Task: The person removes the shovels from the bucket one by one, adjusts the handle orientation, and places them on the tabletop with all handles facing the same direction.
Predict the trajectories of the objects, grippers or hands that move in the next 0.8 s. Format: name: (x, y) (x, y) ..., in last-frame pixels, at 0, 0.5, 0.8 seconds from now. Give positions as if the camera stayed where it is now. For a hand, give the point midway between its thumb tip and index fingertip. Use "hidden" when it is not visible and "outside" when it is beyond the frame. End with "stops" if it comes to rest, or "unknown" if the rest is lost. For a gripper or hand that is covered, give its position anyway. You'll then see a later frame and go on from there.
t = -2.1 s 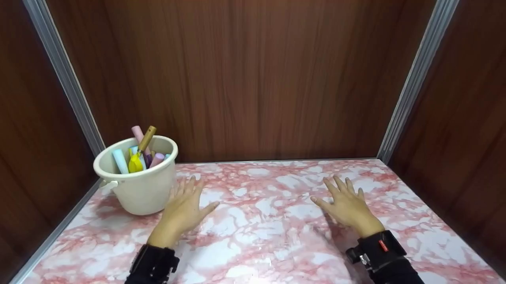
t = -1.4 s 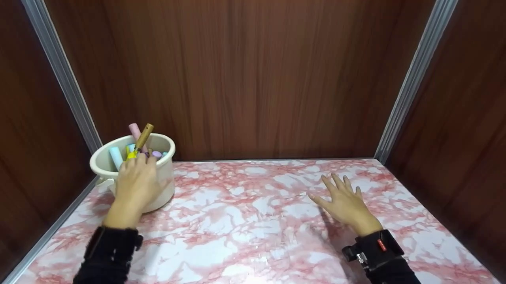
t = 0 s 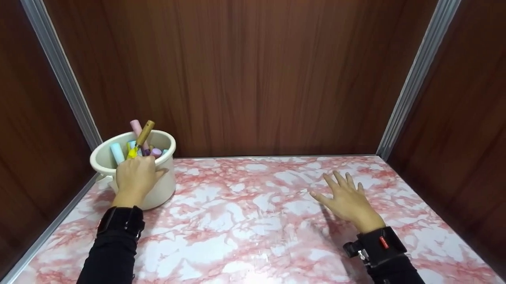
white plastic bucket: (136, 171) (143, 174) (149, 177)
yellow shovel with wooden handle: (138, 145) (145, 148) (151, 151)
purple shovel with pink handle: (145, 147) (152, 148) (158, 151)
purple shovel with pink handle: (156, 153) (163, 157) (167, 161)
left hand: (163, 167) (169, 169) (175, 172)

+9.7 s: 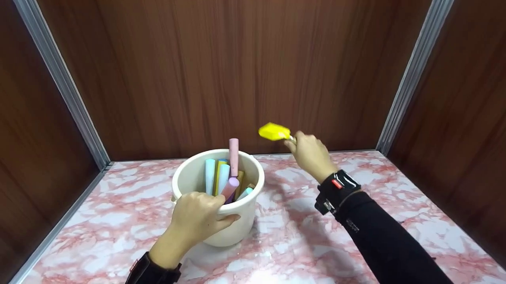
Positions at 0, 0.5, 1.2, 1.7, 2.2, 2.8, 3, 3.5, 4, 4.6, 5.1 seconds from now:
yellow shovel with wooden handle: (286, 136) (287, 174) (276, 185) (275, 186) (276, 187) (275, 183) (275, 184) (275, 184) (275, 183) (275, 188) (275, 188)
right hand: (294, 142) (295, 181) (282, 194) (277, 192) (283, 202) (281, 195) (280, 195) (280, 195) (280, 194) (278, 173) (253, 142)

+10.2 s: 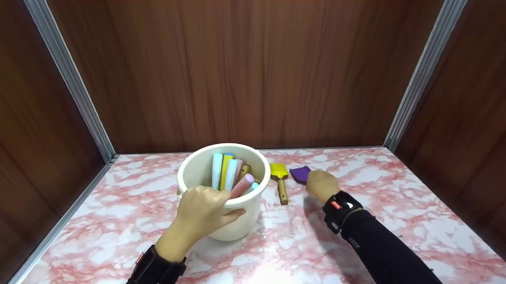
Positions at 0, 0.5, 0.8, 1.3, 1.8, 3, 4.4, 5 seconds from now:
right hand: (318, 183) (315, 190) (313, 192) (319, 195) (316, 196) (315, 196) (311, 197) (311, 197)

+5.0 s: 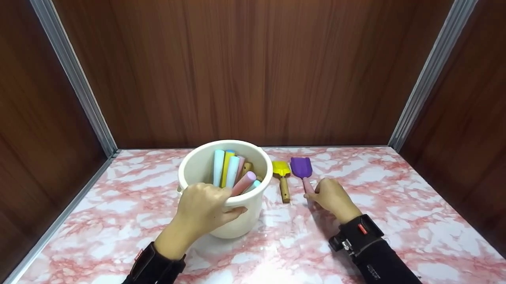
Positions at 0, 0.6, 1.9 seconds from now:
right hand: (314, 196) (318, 198) (251, 171)

